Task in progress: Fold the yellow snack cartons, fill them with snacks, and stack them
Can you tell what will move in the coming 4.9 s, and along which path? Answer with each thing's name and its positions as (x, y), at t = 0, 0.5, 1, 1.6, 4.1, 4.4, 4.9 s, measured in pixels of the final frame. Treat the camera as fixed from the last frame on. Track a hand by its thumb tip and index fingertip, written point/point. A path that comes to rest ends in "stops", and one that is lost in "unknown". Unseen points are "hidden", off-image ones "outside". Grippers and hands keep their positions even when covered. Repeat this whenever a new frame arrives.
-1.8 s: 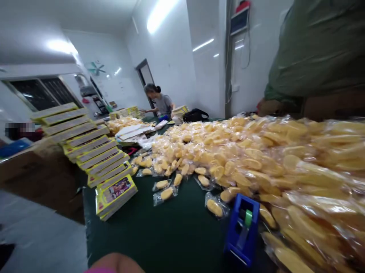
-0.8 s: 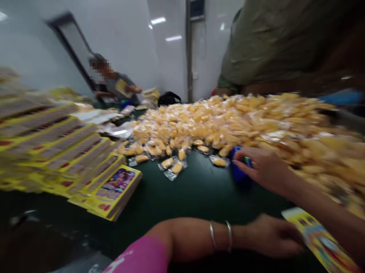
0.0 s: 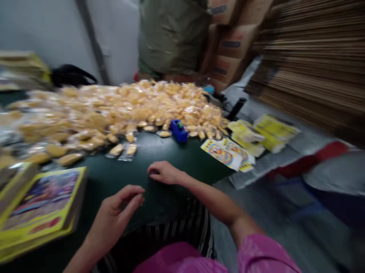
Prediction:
yellow printed snack carton: (218, 152) (220, 151) (188, 172) (161, 190) (164, 217) (164, 225) (164, 222)
left hand: (145, 193)/(146, 192) (181, 177)/(179, 178) (174, 167)/(173, 157) (150, 175)/(146, 179) (149, 190)/(146, 184) (149, 192)/(149, 199) (162, 189)/(159, 195)
right hand: (157, 172)/(154, 170) (223, 161)/(223, 160) (197, 167)/(196, 173) (162, 182)/(156, 182) (171, 191)/(172, 176) (174, 194)/(172, 193) (172, 187)/(173, 190)

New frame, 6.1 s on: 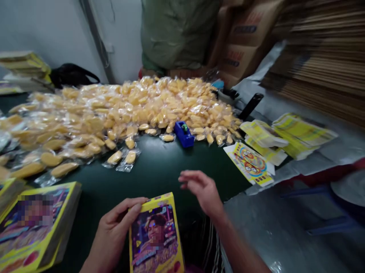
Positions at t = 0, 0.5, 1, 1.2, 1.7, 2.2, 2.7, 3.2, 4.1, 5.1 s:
yellow printed snack carton: (155, 237) (163, 222) (163, 222) (163, 223) (165, 221) (162, 198) (163, 171) (168, 180) (171, 186) (196, 184)
pair of wrapped yellow snacks: (123, 158) (123, 158) (123, 158) (123, 158) (123, 158) (123, 158) (123, 158) (123, 158) (126, 159) (136, 159)
left hand: (145, 203)/(147, 202) (152, 193)/(154, 194) (153, 194)/(156, 194) (154, 194)/(156, 193) (154, 192)/(156, 192) (147, 187)/(144, 179) (169, 200)/(179, 201) (161, 192)/(155, 178) (135, 162)/(131, 155) (136, 164)/(139, 158)
right hand: (188, 176)/(187, 172) (188, 128)/(190, 132) (189, 129)/(190, 131) (192, 128)/(192, 130) (191, 138)/(191, 138) (194, 165)/(196, 169) (185, 195)/(185, 199) (171, 185)/(168, 180) (189, 167)/(188, 164) (199, 175)/(195, 172)

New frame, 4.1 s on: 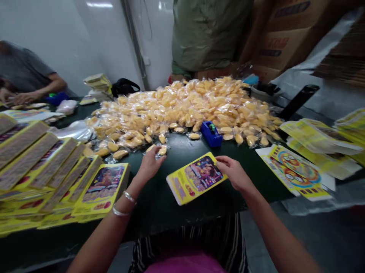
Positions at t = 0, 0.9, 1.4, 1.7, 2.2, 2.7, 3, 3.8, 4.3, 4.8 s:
yellow printed snack carton: (196, 178) (220, 179) (209, 176) (207, 177) (206, 175) (206, 176) (209, 177) (207, 180) (208, 178) (202, 180)
pair of wrapped yellow snacks: (158, 151) (166, 152) (192, 173) (190, 175) hidden hidden hidden hidden hidden hidden
wrapped yellow snack: (194, 136) (194, 136) (194, 136) (194, 136) (194, 136) (189, 159) (184, 178) (190, 176) hidden hidden
left hand: (166, 154)/(162, 148) (166, 155)/(168, 151) (190, 173)/(194, 177) (189, 177)/(191, 164) (193, 156)/(196, 156) unknown
right hand: (213, 162)/(212, 160) (223, 171)/(219, 169) (218, 198)/(214, 167) (218, 196)/(215, 169) (214, 195)/(212, 168) (214, 194)/(212, 168) (217, 196)/(214, 169) (217, 198)/(214, 172) (216, 196)/(214, 171) (208, 196)/(207, 171)

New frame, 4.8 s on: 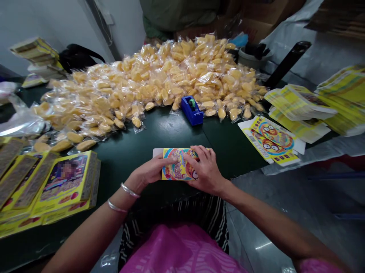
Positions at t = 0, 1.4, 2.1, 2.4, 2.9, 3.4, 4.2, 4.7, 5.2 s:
yellow printed snack carton: (178, 164) (176, 225) (174, 233) (175, 232) (171, 234) (162, 230) (162, 189) (162, 187) (159, 178)
left hand: (181, 159)/(184, 158) (161, 195)/(161, 191) (169, 192)/(165, 197) (164, 199)/(168, 190) (157, 203)/(159, 205) (152, 198)/(155, 194) (150, 166)/(154, 162) (151, 163)/(154, 160) (147, 160)/(148, 156)
right hand: (186, 178)/(184, 154) (191, 196)/(193, 187) (189, 193)/(191, 196) (195, 201)/(193, 200) (190, 203)/(188, 204) (180, 197)/(182, 197) (196, 103)/(195, 108) (195, 114)/(195, 117) unknown

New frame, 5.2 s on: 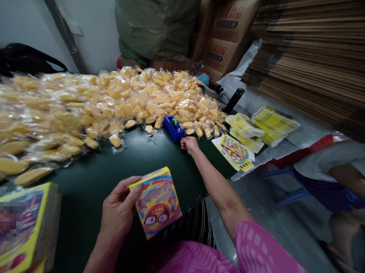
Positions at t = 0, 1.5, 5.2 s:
yellow printed snack carton: (156, 202) (159, 177) hidden
left hand: (143, 183)/(140, 179) (161, 196)/(160, 188) (183, 169)/(182, 166)

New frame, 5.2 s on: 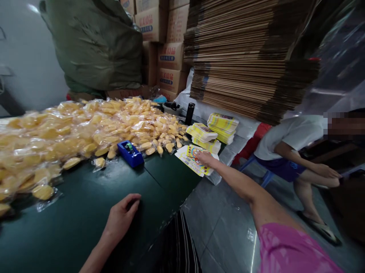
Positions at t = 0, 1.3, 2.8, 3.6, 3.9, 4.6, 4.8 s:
yellow printed snack carton: (194, 159) (133, 229) outside outside outside outside outside
left hand: (139, 201)/(140, 198) (105, 223)/(105, 220) outside outside (70, 249)/(66, 258) (63, 252)/(62, 265) (63, 253)/(68, 261)
right hand: (193, 151)/(194, 147) (114, 227)/(115, 205) (111, 272)/(109, 262) (108, 268)/(113, 270) (95, 233)/(103, 231) (91, 233)/(94, 235) (94, 234)/(94, 234)

